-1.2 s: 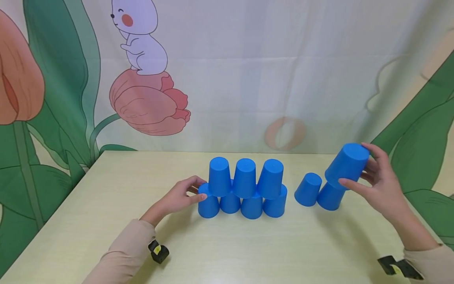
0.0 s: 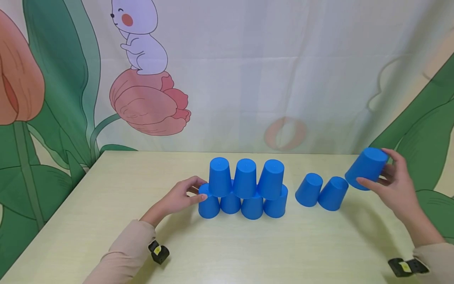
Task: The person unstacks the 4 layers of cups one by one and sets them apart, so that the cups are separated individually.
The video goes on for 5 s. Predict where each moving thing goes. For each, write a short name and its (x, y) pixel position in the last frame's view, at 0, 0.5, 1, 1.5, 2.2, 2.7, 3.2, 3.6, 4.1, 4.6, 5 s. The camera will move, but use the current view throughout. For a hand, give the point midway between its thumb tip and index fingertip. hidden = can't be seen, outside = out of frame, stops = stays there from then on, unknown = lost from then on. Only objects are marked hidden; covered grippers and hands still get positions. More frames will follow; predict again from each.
blue plastic cup: (366, 169) (371, 169) (370, 173) (370, 178) (361, 189) (360, 194) (359, 194) (356, 199) stops

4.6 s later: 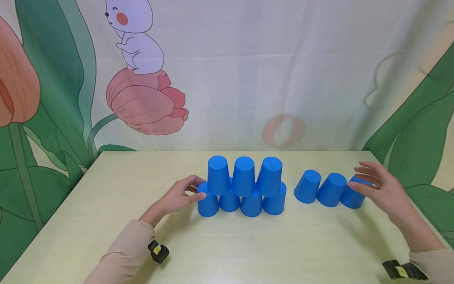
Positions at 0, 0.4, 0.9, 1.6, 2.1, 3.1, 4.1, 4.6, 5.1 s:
blue plastic cup: (269, 176) (269, 176) (269, 176) (269, 176) (269, 176) (270, 176) (276, 178) (289, 183) (303, 186)
right hand: (345, 169) (334, 170) (319, 172) (301, 174) (288, 174) (270, 167) (274, 169) (287, 172) (301, 176)

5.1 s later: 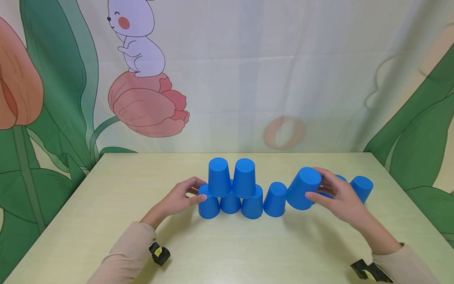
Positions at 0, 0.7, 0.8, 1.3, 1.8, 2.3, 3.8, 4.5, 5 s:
blue plastic cup: (304, 188) (321, 193) (325, 194) (336, 197) (346, 200) (353, 205) (353, 210) stops
right hand: (301, 178) (317, 183) (320, 184) (332, 187) (343, 189) (349, 194) (349, 198) (356, 192) (352, 185)

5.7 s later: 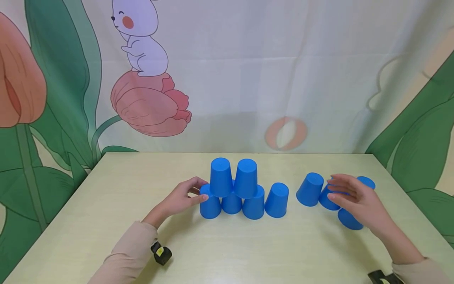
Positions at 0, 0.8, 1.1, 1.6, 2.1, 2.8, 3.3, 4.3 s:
blue plastic cup: (246, 178) (246, 178) (246, 178) (246, 178) (246, 178) (246, 178) (246, 178) (256, 184)
right hand: (322, 182) (292, 179) (282, 179) (269, 180) (259, 177) (247, 174) (243, 172) (253, 177)

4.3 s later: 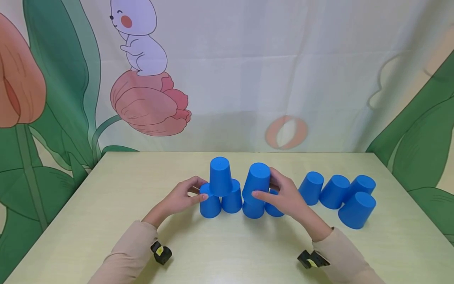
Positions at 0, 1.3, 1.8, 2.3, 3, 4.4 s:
blue plastic cup: (357, 210) (357, 210) (357, 210) (357, 210) (357, 210) (381, 206)
blue plastic cup: (256, 183) (284, 192) (299, 195) (313, 199) (330, 205) (337, 211)
right hand: (253, 177) (279, 184) (292, 186) (306, 188) (320, 194) (329, 199)

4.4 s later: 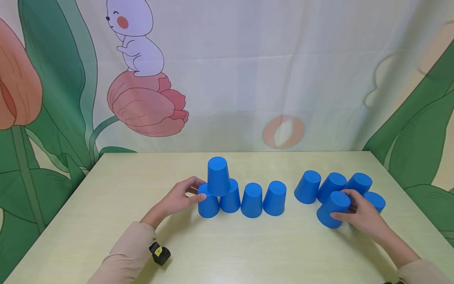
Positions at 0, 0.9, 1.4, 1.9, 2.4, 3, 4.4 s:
blue plastic cup: (375, 203) (367, 212) stops
right hand: (326, 198) (324, 184) (310, 182) (291, 176) (274, 171) (256, 169) (222, 170)

